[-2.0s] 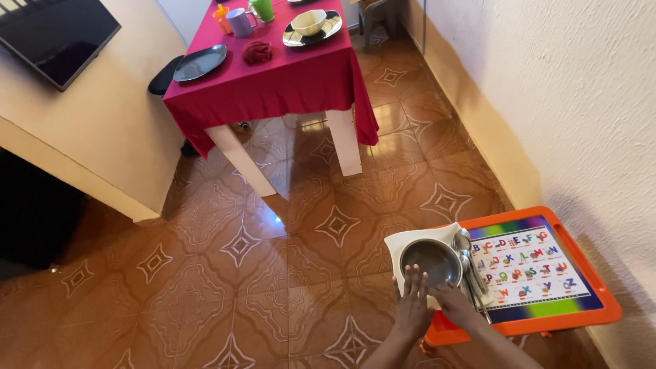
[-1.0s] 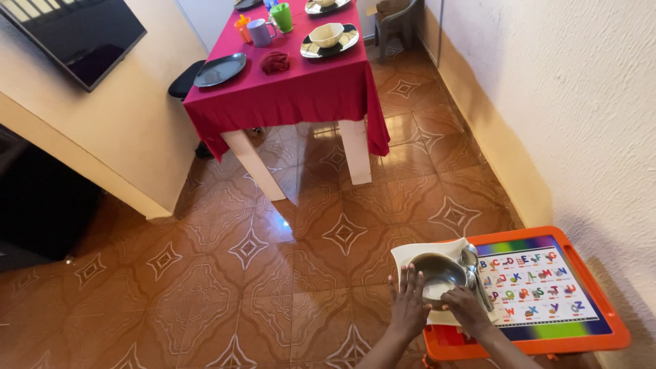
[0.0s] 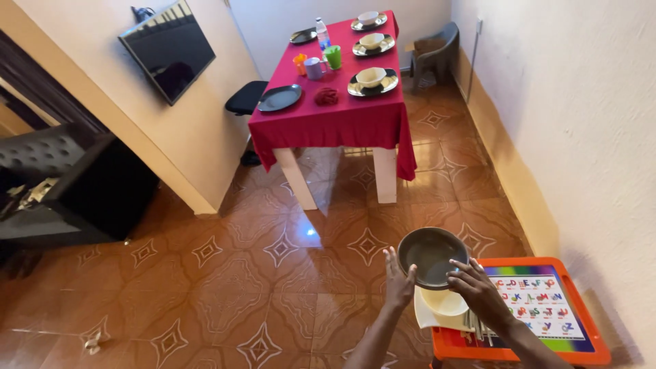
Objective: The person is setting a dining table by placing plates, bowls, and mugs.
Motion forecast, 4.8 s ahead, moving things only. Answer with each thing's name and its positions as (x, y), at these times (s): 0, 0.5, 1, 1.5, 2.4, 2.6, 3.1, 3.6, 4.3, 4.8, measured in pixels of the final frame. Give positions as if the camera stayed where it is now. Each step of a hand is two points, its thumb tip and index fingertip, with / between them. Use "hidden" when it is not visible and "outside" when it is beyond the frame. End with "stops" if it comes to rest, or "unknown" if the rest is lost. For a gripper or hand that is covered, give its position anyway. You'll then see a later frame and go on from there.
gray ceramic bowl: (433, 257) (384, 238) (316, 193) (289, 174) (278, 108) (279, 106) (271, 91) (266, 79) (276, 75) (279, 83)
left hand: (414, 265)/(388, 246) (362, 251)/(351, 229) (296, 204)/(291, 187) (270, 180)/(267, 172) (263, 116)/(263, 112) (264, 114)/(263, 111) (256, 96)/(257, 92) (253, 86)/(255, 83) (264, 81)/(269, 80) (266, 87)/(270, 87)
right hand: (453, 288)/(449, 281) (406, 266)/(401, 254) (350, 191)/(354, 181) (317, 175)/(321, 165) (296, 109)/(302, 101) (295, 107)/(302, 100) (286, 93)/(291, 89) (274, 79)/(280, 75) (286, 74)/(288, 67) (287, 80)/(289, 76)

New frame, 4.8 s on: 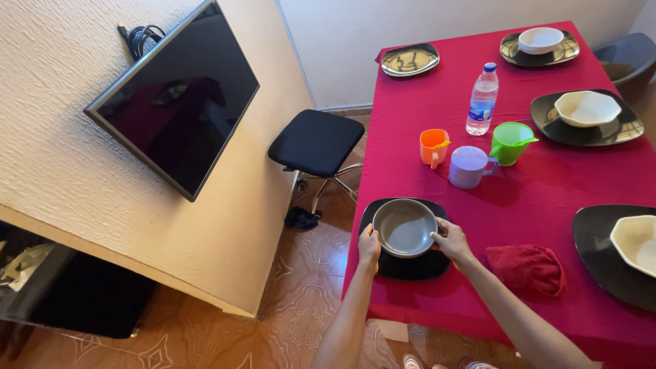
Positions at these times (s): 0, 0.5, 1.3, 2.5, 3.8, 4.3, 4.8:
gray ceramic bowl: (405, 228) (404, 227) (398, 232) (395, 253) stops
left hand: (375, 231)/(378, 224) (375, 230)/(373, 222) (373, 236)/(363, 227) outside/(407, 339) outside outside unknown
right hand: (430, 232)/(429, 216) (428, 230)/(428, 214) (427, 236)/(431, 217) outside/(504, 349) outside outside unknown

